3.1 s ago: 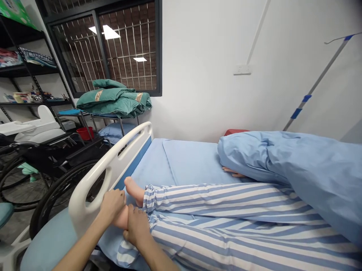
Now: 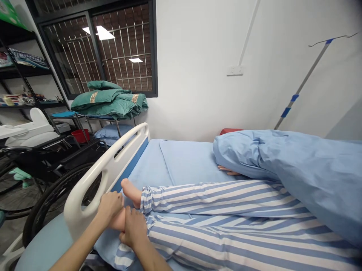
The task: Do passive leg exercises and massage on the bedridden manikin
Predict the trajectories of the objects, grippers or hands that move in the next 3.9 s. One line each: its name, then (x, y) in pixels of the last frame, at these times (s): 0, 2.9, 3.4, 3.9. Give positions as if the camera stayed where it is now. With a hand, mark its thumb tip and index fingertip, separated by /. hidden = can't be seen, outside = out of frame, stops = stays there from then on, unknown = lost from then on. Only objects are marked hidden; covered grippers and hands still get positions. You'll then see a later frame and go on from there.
left hand: (121, 197)/(118, 201) (139, 210)/(140, 207) unknown
right hand: (124, 235)/(127, 210) (133, 203)/(137, 190) stops

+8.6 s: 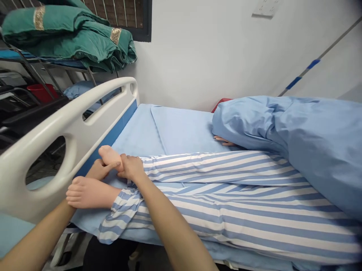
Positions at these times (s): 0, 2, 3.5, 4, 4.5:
left hand: (118, 163)/(107, 172) (92, 193)/(92, 189) (83, 189)/(84, 189) (96, 192)/(94, 185) (94, 195)/(90, 192)
right hand: (117, 174)/(122, 160) (107, 214)/(111, 189) stops

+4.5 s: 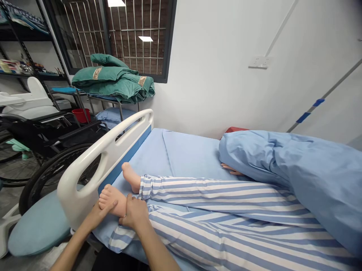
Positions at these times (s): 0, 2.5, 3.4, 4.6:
left hand: (114, 202)/(111, 199) (120, 200)/(116, 194) unknown

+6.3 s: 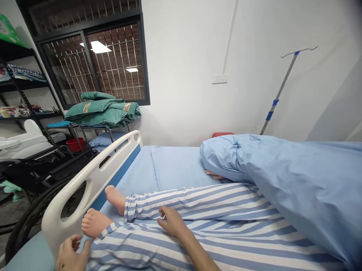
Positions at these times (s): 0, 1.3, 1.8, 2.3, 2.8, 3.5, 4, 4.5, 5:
right hand: (160, 220)/(159, 214) (167, 225)/(165, 221) (165, 223)/(166, 224) (139, 189)/(144, 198) (141, 186)/(144, 193) (145, 182)/(147, 189) (144, 180)/(148, 187) (148, 180)/(149, 189) (151, 179)/(152, 187)

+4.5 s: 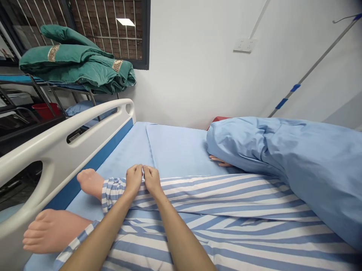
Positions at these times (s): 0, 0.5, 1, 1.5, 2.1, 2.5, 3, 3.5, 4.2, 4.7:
left hand: (142, 164)/(141, 173) (145, 168)/(146, 176) (150, 168)/(150, 176) (156, 164)/(157, 173) (167, 160)/(165, 173) (166, 164)/(169, 176) (177, 162)/(178, 172) (184, 163)/(185, 174) (196, 162)/(198, 172) (201, 165)/(199, 174)
right hand: (145, 165)/(145, 176) (149, 164)/(149, 174) (154, 165)/(152, 176) (160, 161)/(159, 172) (171, 162)/(168, 173) (174, 159)/(172, 171) (181, 163)/(176, 173) (188, 159)/(183, 167) (203, 159)/(200, 169) (207, 162)/(201, 171)

